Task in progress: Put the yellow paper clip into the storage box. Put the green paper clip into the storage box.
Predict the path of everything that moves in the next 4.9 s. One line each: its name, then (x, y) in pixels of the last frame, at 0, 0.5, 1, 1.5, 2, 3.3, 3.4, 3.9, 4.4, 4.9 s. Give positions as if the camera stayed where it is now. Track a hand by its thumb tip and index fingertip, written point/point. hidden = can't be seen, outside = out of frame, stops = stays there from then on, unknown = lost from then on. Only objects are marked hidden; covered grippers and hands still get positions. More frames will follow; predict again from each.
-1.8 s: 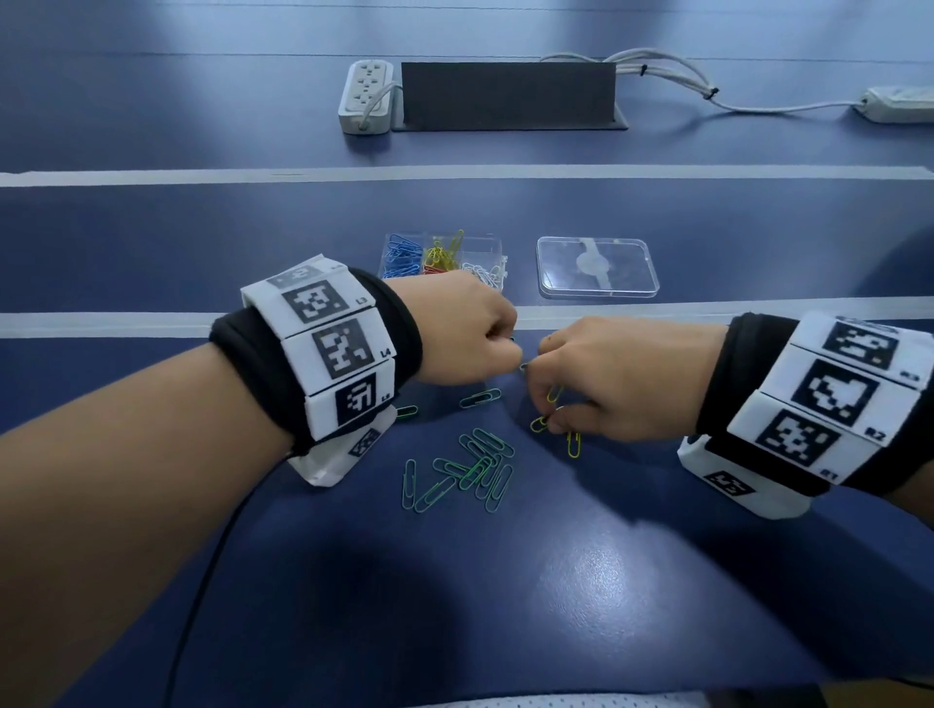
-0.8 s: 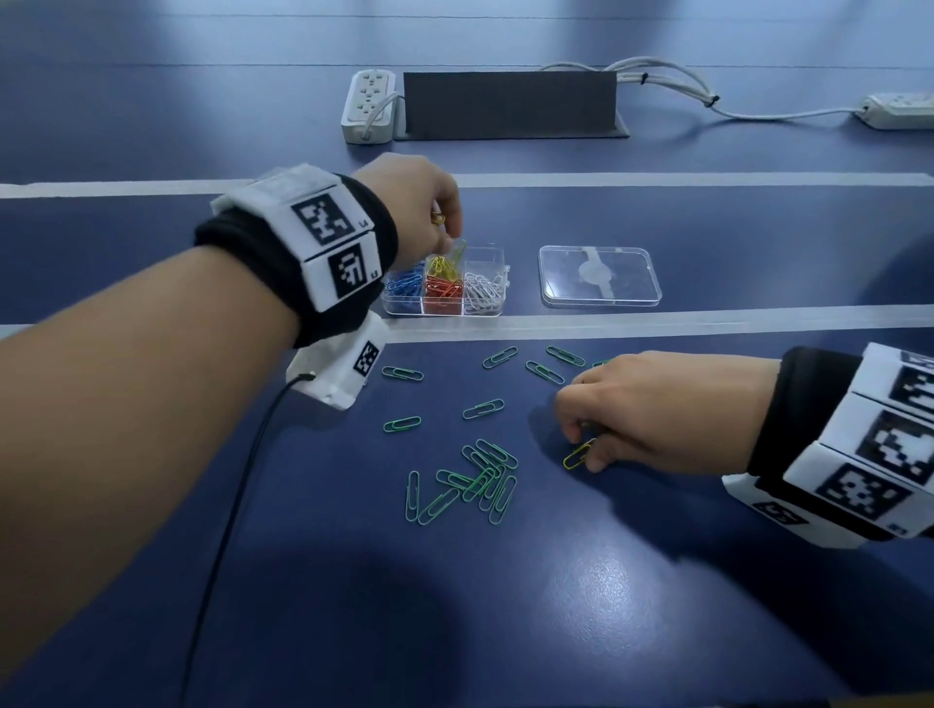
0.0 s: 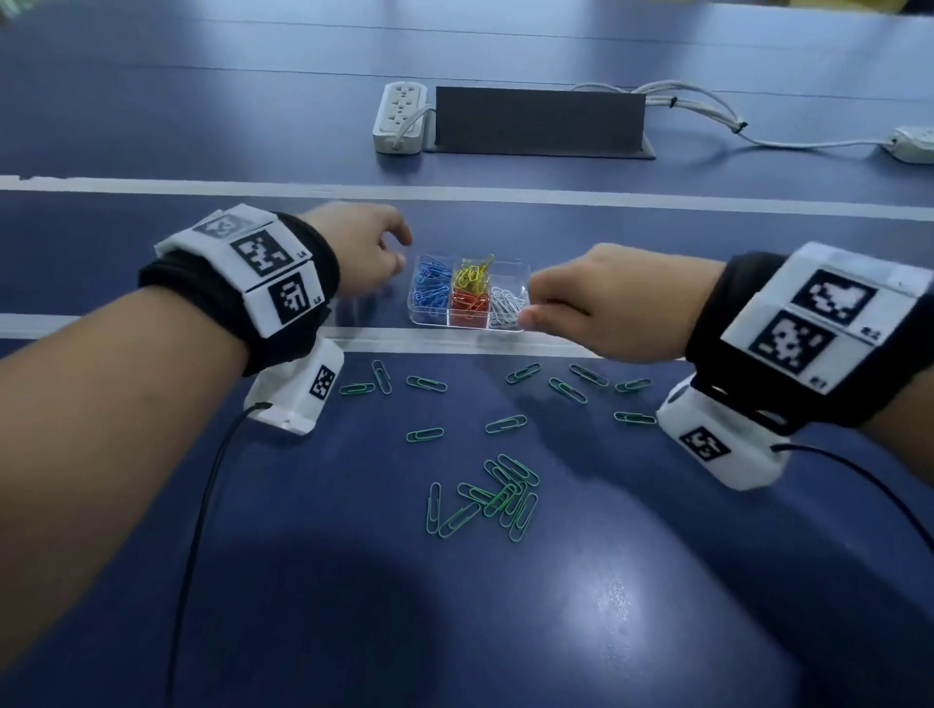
yellow paper clip: (511, 334) (464, 261) (475, 257) hidden hidden hidden hidden hidden hidden hidden
green paper clip: (426, 384) (426, 384) (426, 384) (426, 384) (426, 384) (426, 384) (426, 384) (426, 384) (426, 384) (455, 378)
left hand: (404, 254)/(412, 242) (400, 314)/(408, 268) (400, 300)/(403, 258) (403, 300)/(407, 259) (404, 308)/(407, 268) (400, 324)/(399, 277) (391, 330)/(392, 288) (393, 393)/(394, 372) (370, 347)/(361, 348) (383, 400)/(373, 391)
right hand: (514, 311)/(559, 330) (460, 266)/(451, 252) (476, 222)/(444, 231) (481, 231)/(447, 243) (479, 238)/(447, 259) (515, 215)/(476, 245) (526, 241)/(489, 264) (522, 371)/(491, 376) (501, 380)/(477, 385) (391, 367)/(375, 363)

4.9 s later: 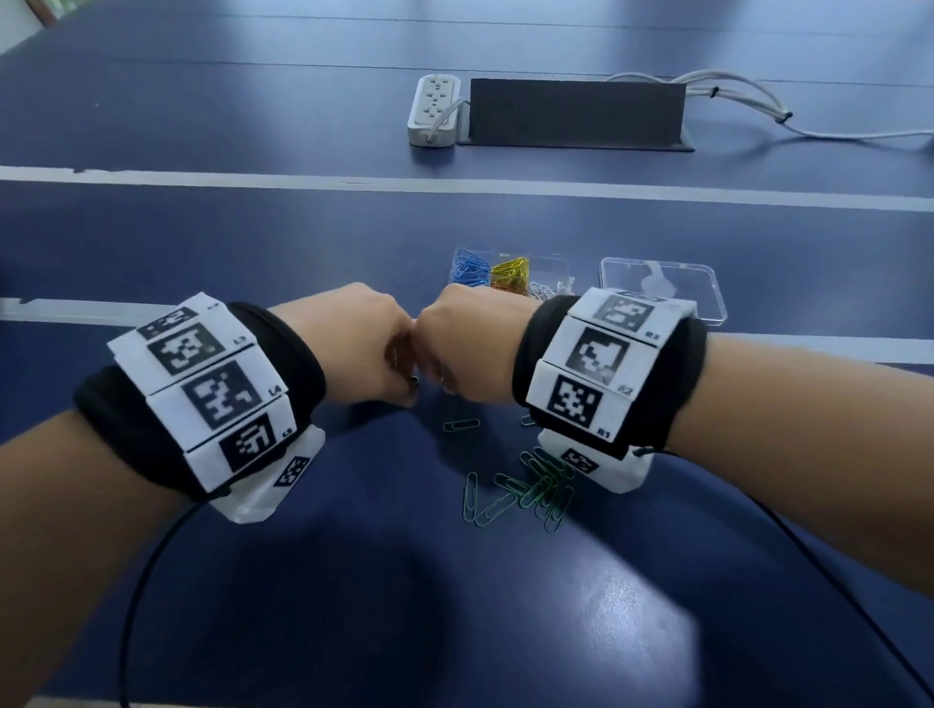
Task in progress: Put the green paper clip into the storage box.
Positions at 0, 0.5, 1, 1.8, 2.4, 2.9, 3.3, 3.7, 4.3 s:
green paper clip: (403, 377) (410, 374) (458, 378) hidden hidden hidden hidden hidden hidden
green paper clip: (492, 369) (523, 364) (554, 375) hidden hidden hidden hidden hidden hidden
green paper clip: (461, 425) (461, 425) (468, 418) (479, 407) (474, 424) hidden hidden hidden hidden
left hand: (421, 390)/(412, 381) (403, 372)/(426, 369) (490, 422)/(483, 402) (489, 420)/(503, 405) (465, 417)/(482, 421) (509, 332)/(517, 326) (561, 259)/(579, 258) (568, 237)/(595, 244) (617, 383)/(619, 368)
right hand: (430, 357)/(413, 354) (501, 344)/(477, 373) (534, 416)/(517, 404) (575, 241)/(545, 254) (578, 231)/(535, 235) (602, 341)/(579, 339) (649, 376)/(624, 350) (659, 375)/(634, 354) (679, 368)/(644, 373)

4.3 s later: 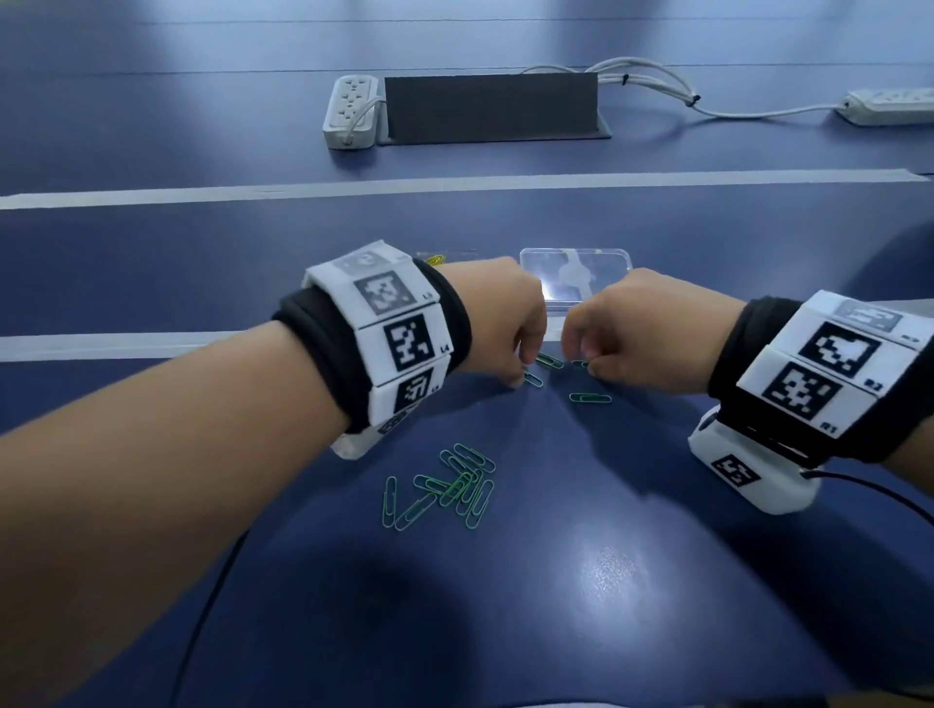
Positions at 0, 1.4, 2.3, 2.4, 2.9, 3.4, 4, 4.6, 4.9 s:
green paper clip: (530, 378) (524, 324) hidden hidden hidden hidden hidden hidden hidden
green paper clip: (590, 397) (563, 265) (470, 249) hidden hidden hidden hidden hidden hidden
bunch of green paper clips: (455, 482) (455, 482) (455, 482) (455, 482) (457, 476) (480, 423) hidden hidden hidden
green paper clip: hidden hidden hidden hidden hidden (442, 479) (442, 479) (451, 481) (419, 424)
left hand: (533, 372)/(537, 357) (512, 336)/(517, 323) (439, 265)/(441, 254) (435, 281)/(436, 280) (443, 486)/(415, 451) (438, 443)/(434, 430) (414, 417)/(422, 436) (453, 471)/(453, 470) (411, 419)/(450, 417)
right hand: (591, 352)/(560, 359) (571, 251)/(541, 258) (473, 228)/(451, 239) (475, 230)/(449, 243) (448, 453)/(445, 442) (463, 412)/(451, 410) (477, 406)/(471, 412) (456, 428)/(447, 411) (478, 401)/(462, 410)

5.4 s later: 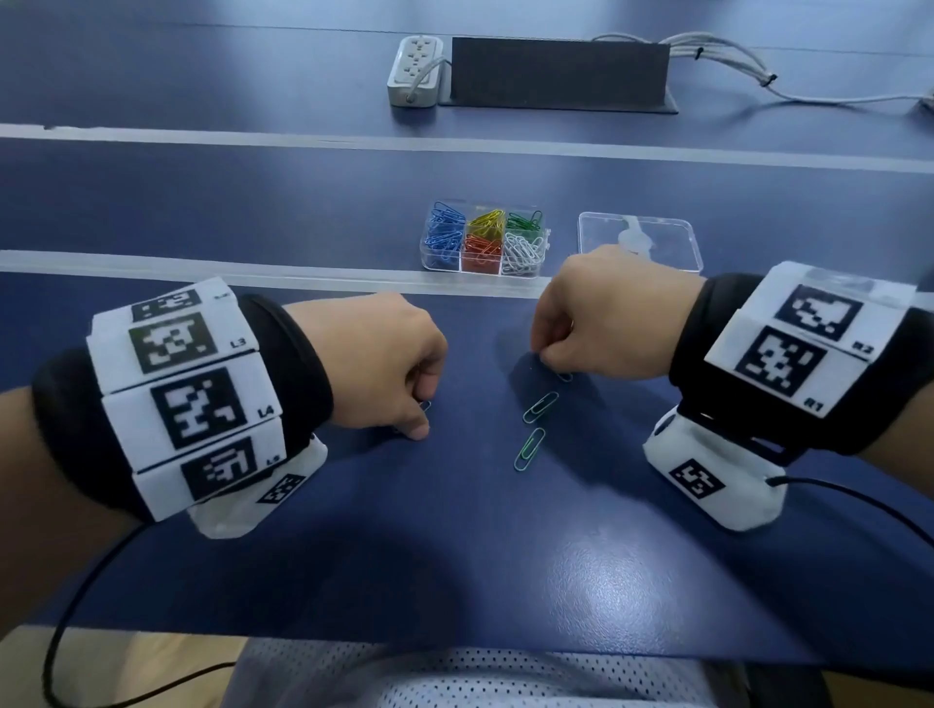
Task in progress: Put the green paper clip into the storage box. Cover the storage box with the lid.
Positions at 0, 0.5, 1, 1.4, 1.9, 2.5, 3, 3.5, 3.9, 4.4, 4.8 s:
clear plastic lid: (639, 239) (639, 239) (639, 239) (639, 239) (639, 239) (639, 239) (639, 239) (639, 239) (639, 239) (629, 209) (622, 135)
bunch of green paper clips: hidden hidden (536, 199) (525, 225) stops
green paper clip: (423, 406) (479, 270) (525, 158) hidden hidden hidden hidden hidden hidden hidden hidden
green paper clip: (541, 406) (541, 406) (541, 406) (541, 406) (541, 406) (535, 423) (557, 259) hidden hidden hidden hidden
left hand: (439, 426)/(426, 399) (457, 335)/(483, 345) (526, 187)/(542, 173) (532, 170)/(547, 168) (524, 192)/(550, 174) (544, 220)/(565, 209) (555, 455)/(517, 419) (528, 343)/(523, 350) (533, 185)/(536, 197) (509, 210)/(516, 226) (495, 172)/(482, 164)
right hand: (546, 350)/(530, 358) (551, 337)/(523, 334) (544, 189)/(524, 186) (559, 163)/(538, 145) (563, 195)/(539, 169) (538, 416)/(504, 414) (572, 239)/(538, 249) (553, 186)/(522, 187) (638, 221)/(629, 205) (623, 282)/(629, 221) (619, 206)/(623, 161)

